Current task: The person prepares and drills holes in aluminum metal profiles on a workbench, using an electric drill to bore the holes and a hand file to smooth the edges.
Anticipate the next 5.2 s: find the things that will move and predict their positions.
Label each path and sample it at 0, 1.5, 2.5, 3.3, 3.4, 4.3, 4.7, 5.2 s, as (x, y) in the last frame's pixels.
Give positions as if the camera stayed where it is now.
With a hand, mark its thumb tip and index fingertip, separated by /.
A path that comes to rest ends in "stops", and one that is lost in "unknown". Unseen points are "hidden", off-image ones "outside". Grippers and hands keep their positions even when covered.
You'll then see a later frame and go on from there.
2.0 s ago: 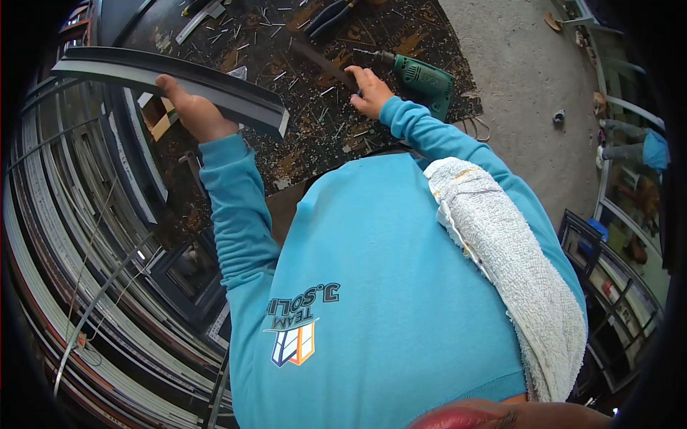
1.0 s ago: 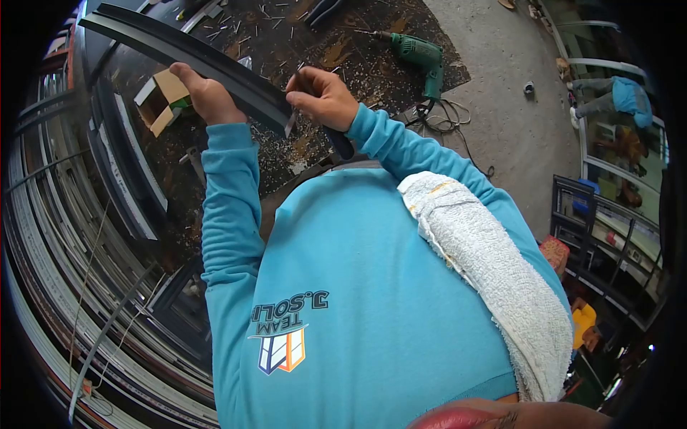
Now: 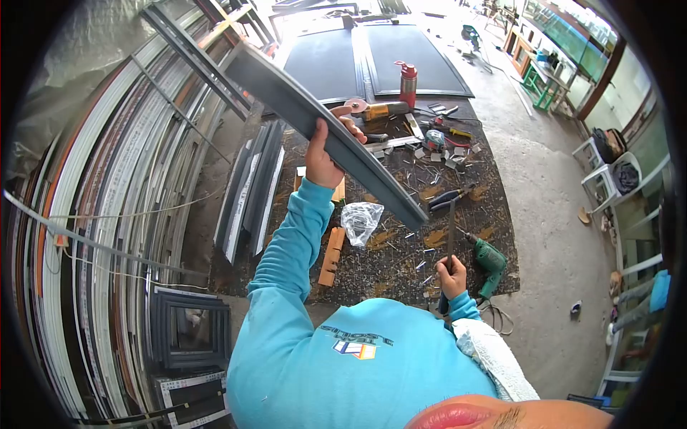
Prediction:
long dark aluminum profile: (327, 131) (389, 164) (387, 166) (395, 163) (399, 161) (374, 153) (357, 216) (412, 265)
flat hand file with blue handle: (450, 252) (390, 98) (365, 91) (394, 86) (400, 93) (438, 238) (413, 194) (413, 194)
left hand: (316, 120)/(350, 110) (378, 139)/(389, 131) (363, 136)/(381, 129) (378, 129)/(394, 126) (387, 130)/(399, 125) (379, 182)/(396, 187) (370, 223)/(387, 221) (340, 279)/(324, 267)
right hand: (439, 264)/(440, 267) (413, 125)/(406, 93) (417, 120)/(410, 89) (423, 111)/(420, 81) (423, 111)/(424, 79) (437, 252)/(440, 243) (426, 266)/(422, 240) (462, 309)/(452, 284)

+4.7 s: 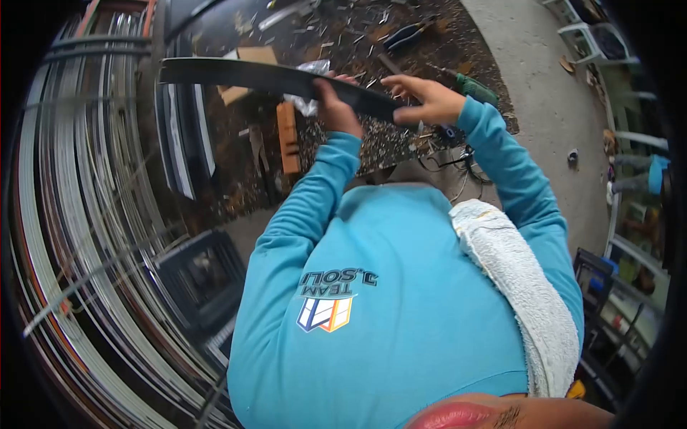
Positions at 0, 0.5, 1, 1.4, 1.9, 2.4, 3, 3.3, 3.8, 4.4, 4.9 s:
long dark aluminum profile: (290, 82) (388, 116) (358, 85) (372, 137) (384, 135) (407, 124) (392, 109) (367, 116) stops
green electric drill: (474, 91) (474, 91) (474, 91) (474, 91) (474, 91) (476, 97) (519, 65) (408, 78) (346, 141) (351, 148) (352, 150)
notched wooden block: (288, 137) (295, 131) (315, 139) (307, 140) (310, 119) stops
left hand: (310, 83)/(333, 74) (306, 159)/(284, 153) (312, 175)/(303, 172) (302, 181)/(293, 182) (303, 180)/(285, 180) (343, 160)/(342, 130) (379, 134)/(361, 101) (323, 151)/(310, 127) (334, 148)/(327, 123) stops
right hand: (402, 114)/(386, 84) (461, 160)/(441, 131) (427, 119)/(405, 86) (440, 146)/(415, 119) (449, 141)/(424, 116) (481, 113)/(498, 98) (539, 89)/(517, 70) (439, 99)/(413, 71) (373, 163)/(346, 123) (370, 168)/(351, 130) (373, 168)/(350, 130)

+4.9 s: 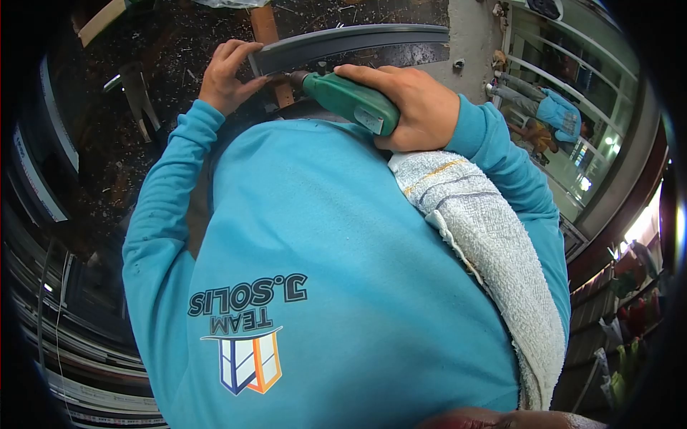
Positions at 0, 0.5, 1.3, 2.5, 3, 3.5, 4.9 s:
green electric drill: (350, 101) (349, 82) (423, 31) (353, 80) (394, 79) (401, 89) (387, 125)
left hand: (260, 76)/(263, 43) (268, 78)/(261, 40) (244, 60)/(282, 38) (281, 74)/(277, 47) (260, 80)/(263, 69) (243, 85)/(257, 84) (235, 97)/(241, 102)
right hand: (379, 128)/(344, 69) (394, 112)/(340, 53) (438, 63)/(438, 11) (391, 105)/(344, 49) (449, 112)/(398, 48) (454, 134)/(409, 59) (432, 165)/(395, 97)

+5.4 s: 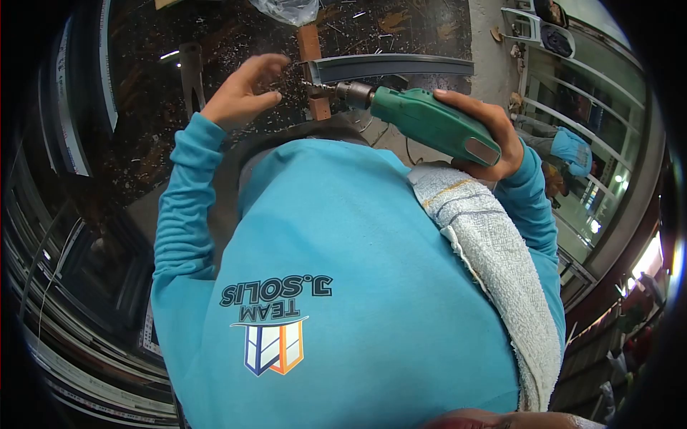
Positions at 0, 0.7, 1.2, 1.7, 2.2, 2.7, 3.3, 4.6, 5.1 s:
long dark aluminum profile: (392, 65) (392, 65) (392, 65) (392, 65) (392, 65) (392, 65) (392, 65) (335, 70) (351, 73)
green electric drill: (432, 123) (419, 126) (427, 124) (422, 127) (423, 130) (452, 128) (468, 118) (401, 70) (390, 65)
left hand: (284, 84)/(290, 69) (279, 97)/(277, 101) (260, 85)/(265, 93) (285, 97)/(285, 99) (287, 88)/(279, 106) (319, 91)/(312, 101) (359, 92)/(357, 97) (337, 82)/(326, 56) (335, 80)/(324, 55)
right hand: (463, 162)/(442, 93) (461, 168)/(428, 95) (467, 169)/(436, 94) (463, 169)/(433, 94) (464, 174)/(435, 98) (488, 167)/(468, 99) (501, 147)/(478, 98) (429, 92)/(391, 51) (413, 93)/(387, 45)

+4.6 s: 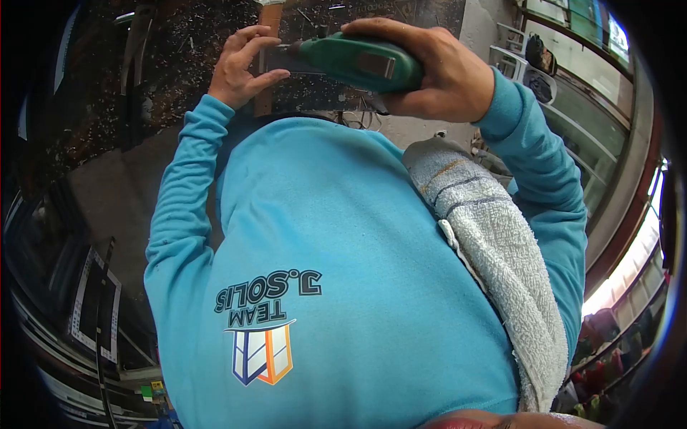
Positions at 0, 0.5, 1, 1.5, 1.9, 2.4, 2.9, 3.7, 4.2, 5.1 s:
long dark aluminum profile: (295, 64) (312, 72) (360, 63) (364, 71) (365, 72) (362, 72) (328, 76) (341, 78) (341, 78) (345, 64)
green electric drill: (360, 61) (346, 51) (335, 62) (336, 77) (331, 76) (322, 92) (498, 81) (493, 94) (467, 81) (414, 77)
small aluminum angle bracket: hidden hidden hidden hidden hidden hidden hidden outside (244, 55) (262, 54)
left hand: (286, 73)/(281, 40) (284, 70)/(279, 38) (286, 70)/(280, 37) (269, 71)/(278, 37) (269, 73)/(278, 38) (268, 71)/(282, 37) (291, 73)/(298, 35) outside (240, 58)/(229, 50) (267, 55)/(257, 57)
right hand: (390, 95)/(353, 35) (368, 91)/(349, 28) (359, 101)/(344, 37) (366, 128)/(347, 48) (359, 121)/(335, 49) (351, 133)/(328, 64) (506, 119)/(508, 64) (495, 114)/(497, 88) (481, 108)/(470, 62) (440, 103)/(412, 54)

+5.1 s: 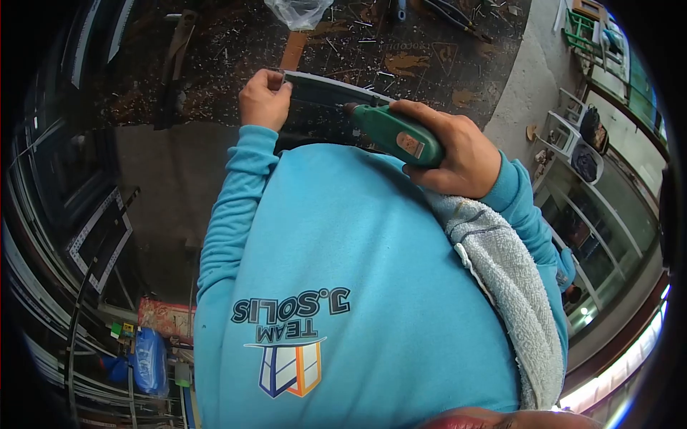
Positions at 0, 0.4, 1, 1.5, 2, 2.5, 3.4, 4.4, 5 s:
long dark aluminum profile: (376, 101) (378, 107) (334, 87) (306, 81) (306, 80) (305, 78) (381, 110) stops
green electric drill: (395, 133) (397, 137) (375, 107) (356, 103) (348, 107) (351, 107) (392, 231) (404, 191) (404, 174)
small aluminum angle bracket: (283, 79) (283, 82) (281, 79) (283, 78) (283, 78) (283, 78) (278, 85) (354, 145) (354, 144)
left hand: (287, 82)/(279, 81) (289, 86)/(281, 81) (287, 87)/(279, 80) (287, 87)/(279, 79) (288, 87)/(281, 79) (289, 86)/(282, 78) (277, 95)/(286, 71) (352, 152)/(361, 137) (352, 151)/(361, 136)
right hand: (418, 165)/(399, 108) (419, 169)/(402, 108) (403, 142)/(378, 79) (388, 136)/(355, 72) (385, 137)/(347, 75) (378, 139)/(351, 77) (381, 264)/(402, 218) (403, 214)/(409, 174) (410, 196)/(407, 154)

